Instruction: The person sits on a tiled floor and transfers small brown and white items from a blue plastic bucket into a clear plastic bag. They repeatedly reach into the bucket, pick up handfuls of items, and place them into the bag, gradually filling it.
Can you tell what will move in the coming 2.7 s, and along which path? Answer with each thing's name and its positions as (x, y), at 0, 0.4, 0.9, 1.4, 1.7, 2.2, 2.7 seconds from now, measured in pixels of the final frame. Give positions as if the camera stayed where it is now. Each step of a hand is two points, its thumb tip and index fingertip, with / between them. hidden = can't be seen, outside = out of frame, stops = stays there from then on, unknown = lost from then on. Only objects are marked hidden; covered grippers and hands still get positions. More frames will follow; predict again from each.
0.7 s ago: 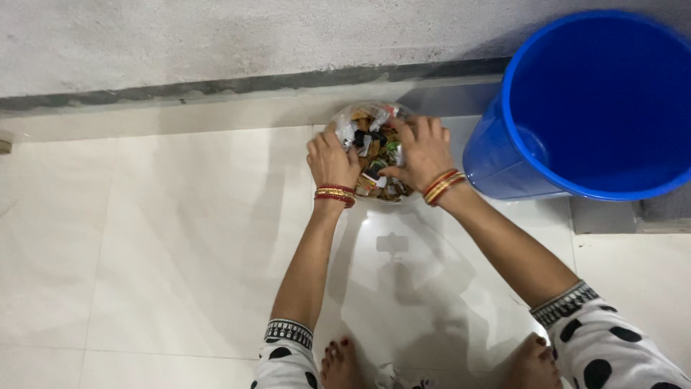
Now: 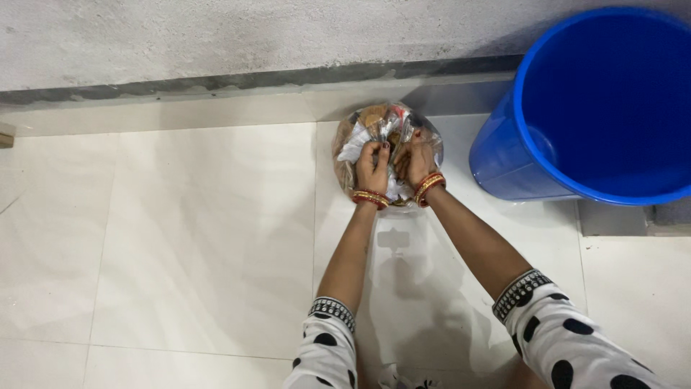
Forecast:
left hand: (385, 147)/(385, 149) (377, 137)/(383, 163) (378, 144)/(382, 160) stops
right hand: (419, 133)/(398, 163) (400, 140)/(399, 166) stops

